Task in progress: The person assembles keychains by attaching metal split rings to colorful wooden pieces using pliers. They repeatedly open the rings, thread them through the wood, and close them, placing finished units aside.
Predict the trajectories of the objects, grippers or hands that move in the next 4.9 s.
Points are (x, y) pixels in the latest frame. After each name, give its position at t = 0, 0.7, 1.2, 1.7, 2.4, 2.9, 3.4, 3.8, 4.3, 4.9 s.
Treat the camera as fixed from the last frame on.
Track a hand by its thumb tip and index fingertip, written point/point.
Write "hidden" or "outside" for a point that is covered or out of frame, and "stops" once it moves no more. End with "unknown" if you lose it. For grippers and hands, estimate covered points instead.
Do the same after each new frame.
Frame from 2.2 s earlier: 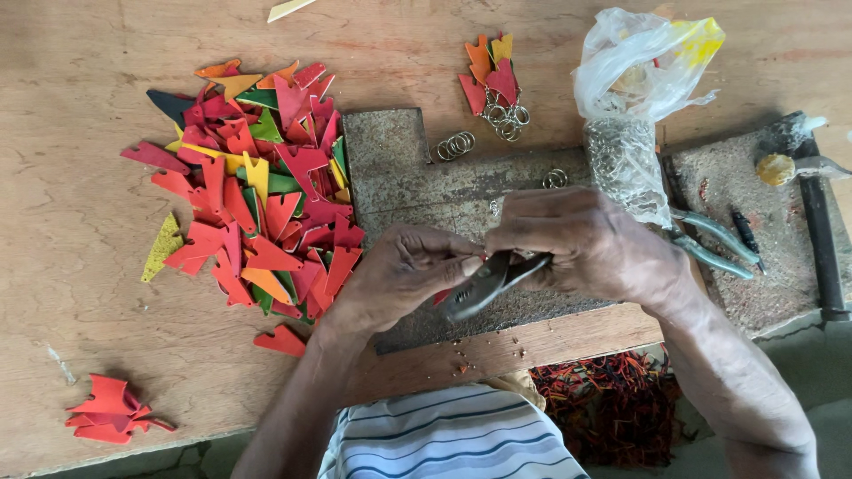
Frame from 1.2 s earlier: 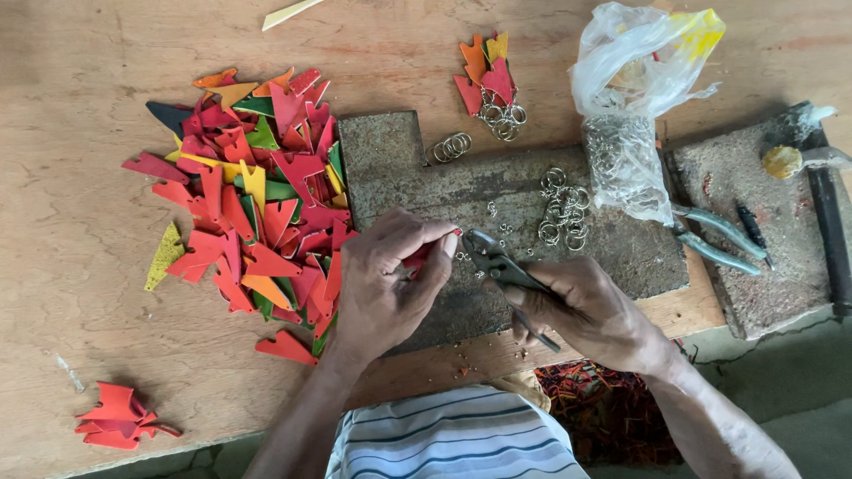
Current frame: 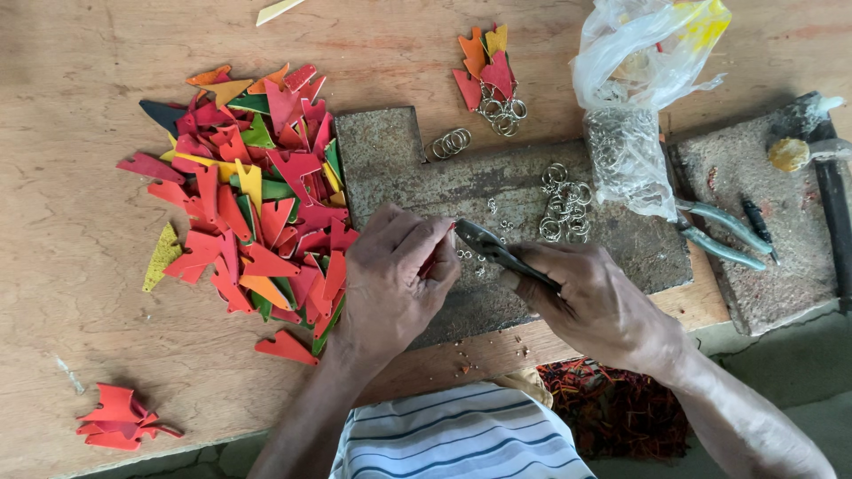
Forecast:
gray metal pliers: (501, 255) (505, 241) (496, 253) (489, 246) (486, 238) (528, 230) (492, 235) (494, 217) (511, 208) (511, 215)
crimson keychain piece: (430, 262) (421, 249) (420, 248) (423, 250) (424, 252) (438, 265) (457, 265) (465, 253) (473, 239) (469, 249)
left hand: (449, 240)/(451, 222) (443, 229)/(440, 213) (444, 231)/(442, 219) (441, 237)/(440, 219) (439, 244)/(438, 231) (474, 261)/(476, 261) (494, 273)/(478, 241) (475, 268)/(474, 237) (466, 257)/(468, 226) (490, 251)/(479, 233)
right hand: (516, 285)/(505, 278) (513, 265)/(492, 255) (510, 276)/(499, 268) (511, 268)/(498, 237) (506, 234)/(517, 234) (493, 261)/(487, 231) (478, 266)/(490, 252) (486, 253)/(496, 244) (495, 254)/(499, 244) (500, 246)/(500, 237)

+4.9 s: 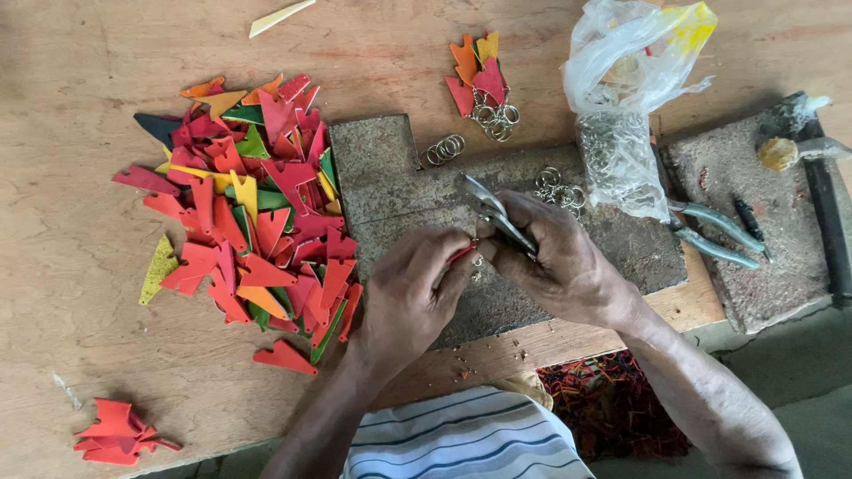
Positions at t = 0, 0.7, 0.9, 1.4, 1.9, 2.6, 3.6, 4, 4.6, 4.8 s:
gray metal pliers: (501, 220) (502, 244) (502, 246) (506, 264) (507, 259) (501, 254) (517, 224) (532, 216) (505, 221) (522, 214)
crimson keychain piece: (459, 254) (436, 258) (429, 259) (416, 263) (455, 238) (451, 240) (446, 237) (427, 264) (450, 251) (459, 238)
left hand: (480, 256)/(469, 239) (467, 269)/(484, 274) (466, 264)/(481, 263) (443, 237)/(441, 221) (455, 250)/(455, 229) (449, 255)/(448, 229) (446, 245)/(443, 227) (449, 249)/(451, 226) (469, 258)/(457, 228) (463, 244)/(456, 221)
right hand: (490, 251)/(490, 242) (485, 260)/(487, 239) (494, 257)/(489, 241) (524, 283)/(502, 245) (523, 275)/(504, 232) (519, 268)/(503, 227) (517, 239)/(508, 228) (491, 242)/(491, 216) (482, 257)/(473, 233) (515, 248)/(508, 234)

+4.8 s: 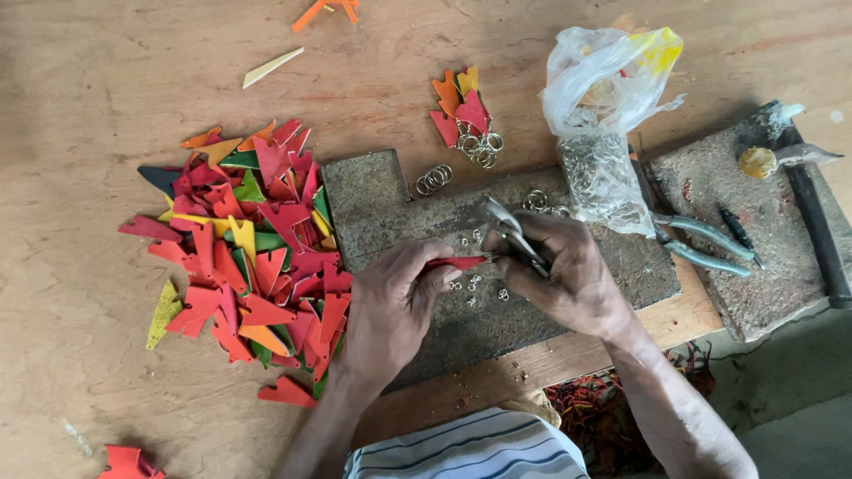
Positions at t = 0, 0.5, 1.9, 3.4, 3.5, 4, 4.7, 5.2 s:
gray metal pliers: (515, 236) (513, 142) (418, 222) stops
crimson keychain piece: (454, 263) (474, 115) (448, 100) stops
orange-red keychain piece: (333, 314) (333, 314) hidden (422, 273) (419, 267) (419, 259) (423, 277) (419, 278)
left hand: (457, 270)/(449, 248) (444, 267)/(437, 236) (345, 295)/(352, 273) (414, 281)/(418, 265) (423, 276)/(419, 264) (429, 265)/(424, 252) (441, 283)/(438, 259) (444, 281)/(443, 262)
right hand: (509, 269)/(501, 257) (509, 164)/(511, 167) (447, 373)/(422, 345) (486, 253)/(478, 243) (473, 271)/(467, 262) (463, 269)/(466, 264) (471, 259)/(459, 252) (470, 272)/(457, 264)

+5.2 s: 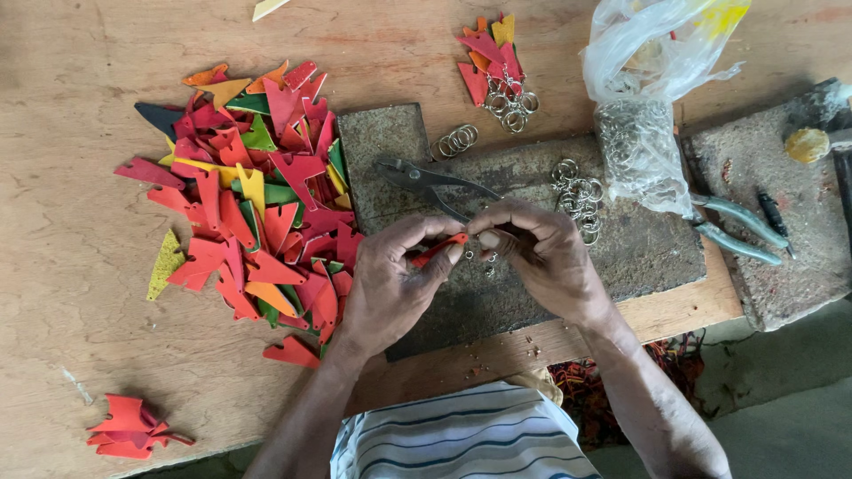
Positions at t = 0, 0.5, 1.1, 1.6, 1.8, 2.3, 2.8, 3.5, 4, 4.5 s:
orange-red keychain piece: (439, 249) (424, 260) (424, 260) (440, 250) (447, 258) (459, 253) (471, 248) (438, 254) (450, 258) (461, 262)
small metal jump ring: (471, 237) (471, 238) (470, 240) (474, 252) (476, 262) hidden hidden (467, 240) hidden hidden
left hand: (462, 251)/(463, 230) (467, 247)/(468, 236) (465, 255)/(466, 242) (459, 259)/(462, 243) (462, 265)/(463, 253) (466, 274)/(470, 266) (459, 257)/(461, 249) (458, 249)/(467, 247) (478, 266)/(475, 265) (503, 259)/(505, 254)
right hand: (489, 241)/(476, 232) (479, 245)/(467, 235) (473, 237)/(476, 236) (477, 256)/(482, 250) (477, 264)/(477, 258) (489, 275)/(476, 274) (495, 243)/(485, 244) (476, 241)/(477, 233) (486, 270)/(491, 254) (589, 226)/(556, 205)

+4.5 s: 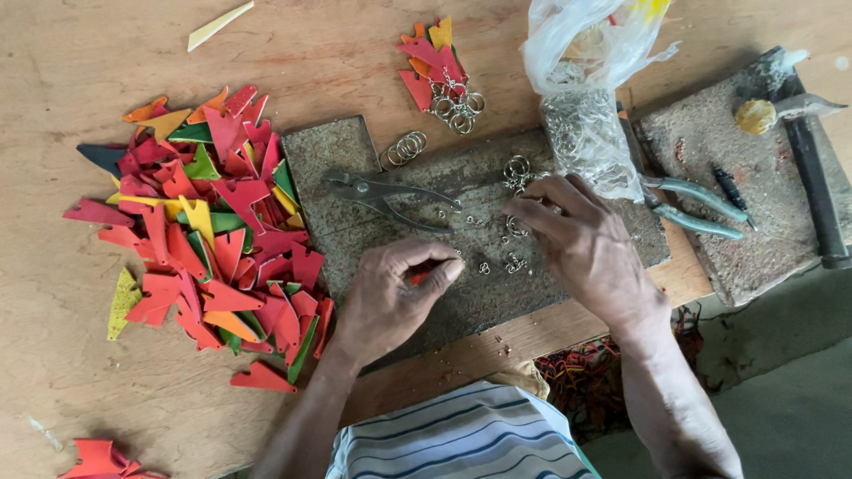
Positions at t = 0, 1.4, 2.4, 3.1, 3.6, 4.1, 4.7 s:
orange-red keychain piece: (419, 277) (409, 268) (413, 261) (412, 261) (412, 265) (408, 266) (419, 294)
metal key ring with chain: hidden (449, 218) (447, 214) (429, 216) (435, 207) (423, 231) hidden
left hand: (460, 269)/(463, 263) (413, 237)/(424, 240) (414, 234)/(422, 230) (411, 233)/(422, 227) (410, 236)/(423, 233) (410, 241)/(421, 243) (427, 268)/(426, 232)
right hand: (544, 227)/(508, 210) (455, 212)/(452, 203) (451, 207)/(450, 197) (436, 208)/(432, 200) (440, 198)/(440, 194) (425, 240)/(413, 217) (431, 259)/(437, 243)

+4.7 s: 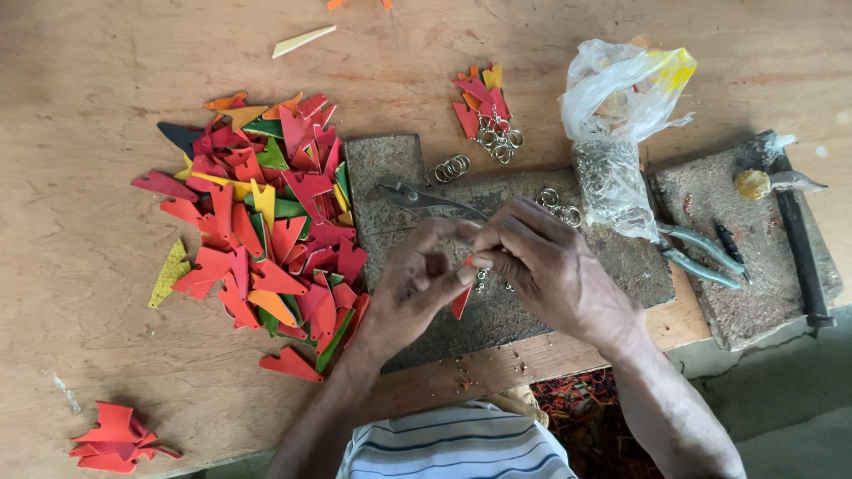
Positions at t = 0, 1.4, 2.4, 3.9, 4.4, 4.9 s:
gray metal pliers: (430, 202) (433, 205) (542, 162) (476, 305) (483, 310) (487, 311)
orange-red keychain piece: (462, 295) (416, 262) hidden (457, 247) (461, 256) (462, 258)
left hand: (470, 274)/(470, 244) (441, 246)/(439, 228) (482, 263)/(483, 251) (444, 252)/(462, 232) (444, 263)/(467, 240) (428, 272)/(466, 241)
right hand: (480, 263)/(489, 247) (449, 240)/(448, 191) (518, 187)/(510, 173) (485, 314)/(450, 324) (505, 317)/(462, 337) (504, 323)/(481, 350)

